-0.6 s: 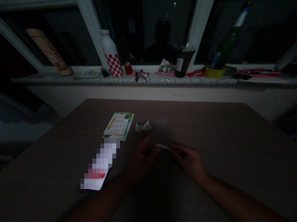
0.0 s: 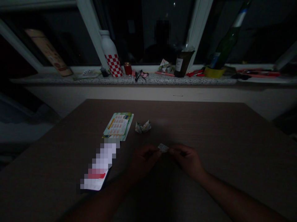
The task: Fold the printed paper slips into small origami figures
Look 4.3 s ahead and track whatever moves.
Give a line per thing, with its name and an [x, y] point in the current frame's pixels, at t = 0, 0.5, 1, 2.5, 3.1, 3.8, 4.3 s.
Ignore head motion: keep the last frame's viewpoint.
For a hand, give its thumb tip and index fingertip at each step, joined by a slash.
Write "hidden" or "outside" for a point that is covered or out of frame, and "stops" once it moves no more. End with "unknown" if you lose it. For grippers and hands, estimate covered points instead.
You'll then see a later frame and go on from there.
folded printed paper slip: [163, 148] [163, 149] [163, 158] [170, 164] [169, 162] [167, 161] [167, 159]
left hand: [161, 152]/[161, 155] [161, 153]/[158, 156] [163, 157]/[165, 151] [167, 161]/[166, 162] [166, 158]/[166, 160] [165, 157]/[164, 159] [164, 156]/[164, 157]
right hand: [169, 151]/[167, 153] [167, 152]/[171, 156] [166, 157]/[172, 159] [167, 154]/[171, 165] [167, 153]/[169, 163] [166, 156]/[172, 168] [164, 159]/[170, 170]

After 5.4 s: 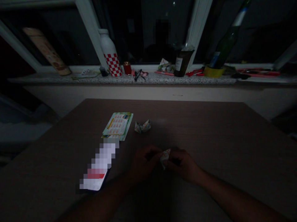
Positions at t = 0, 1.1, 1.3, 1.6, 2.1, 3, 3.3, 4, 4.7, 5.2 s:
right hand: [164, 163]/[168, 169] [164, 159]/[166, 166] [163, 159]/[166, 166] [163, 159]/[166, 167] [162, 160]/[161, 153] [167, 160]/[162, 154] [166, 161]/[161, 154] [163, 165]/[161, 157] stops

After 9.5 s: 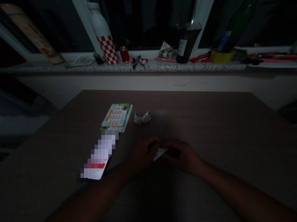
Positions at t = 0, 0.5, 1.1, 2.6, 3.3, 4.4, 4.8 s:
folded printed paper slip: [160, 153] [159, 155] [159, 161] [170, 156] [166, 156] [168, 164] [167, 157]
left hand: [158, 145]/[162, 146] [161, 142]/[161, 149] [164, 145]/[156, 155] [168, 149]/[163, 157] [167, 149]/[163, 152] [172, 158]/[166, 170] [167, 149]/[164, 163]
right hand: [165, 156]/[160, 150] [166, 158]/[161, 153] [164, 165]/[160, 163] [171, 157]/[166, 150] [167, 155]/[164, 154] [162, 167]/[167, 173] [164, 167]/[166, 169]

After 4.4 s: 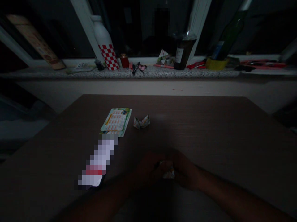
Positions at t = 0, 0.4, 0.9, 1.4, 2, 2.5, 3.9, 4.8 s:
folded printed paper slip: [168, 170] [166, 162] [166, 158] [165, 159] [166, 154] [165, 158] stops
left hand: [171, 163]/[166, 175] [166, 154]/[163, 169] [163, 151]/[163, 165] [165, 153]/[165, 167] [165, 154]/[163, 168] [166, 155]/[163, 166] [164, 153]/[163, 165] [164, 153]/[162, 163]
right hand: [161, 172]/[166, 178] [163, 173]/[166, 175] [167, 158]/[170, 172] [166, 157]/[170, 173] [168, 155]/[169, 169] [166, 158]/[170, 171] [165, 158]/[170, 170] [164, 159]/[170, 170]

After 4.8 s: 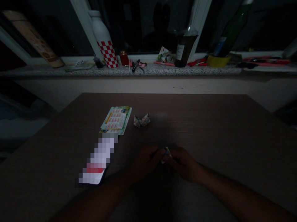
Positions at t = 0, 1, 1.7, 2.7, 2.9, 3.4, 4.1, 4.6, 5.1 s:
folded printed paper slip: [166, 155] [167, 156] [168, 152] [169, 160] [168, 160] [169, 158] [172, 156] [171, 157] [170, 159]
right hand: [164, 157]/[170, 169] [165, 156]/[169, 167] [167, 149]/[169, 160] [165, 150]/[168, 160] [165, 150]/[167, 160] [168, 147]/[169, 156] [170, 144]/[171, 153] [169, 145]/[171, 155] [166, 148]/[170, 156]

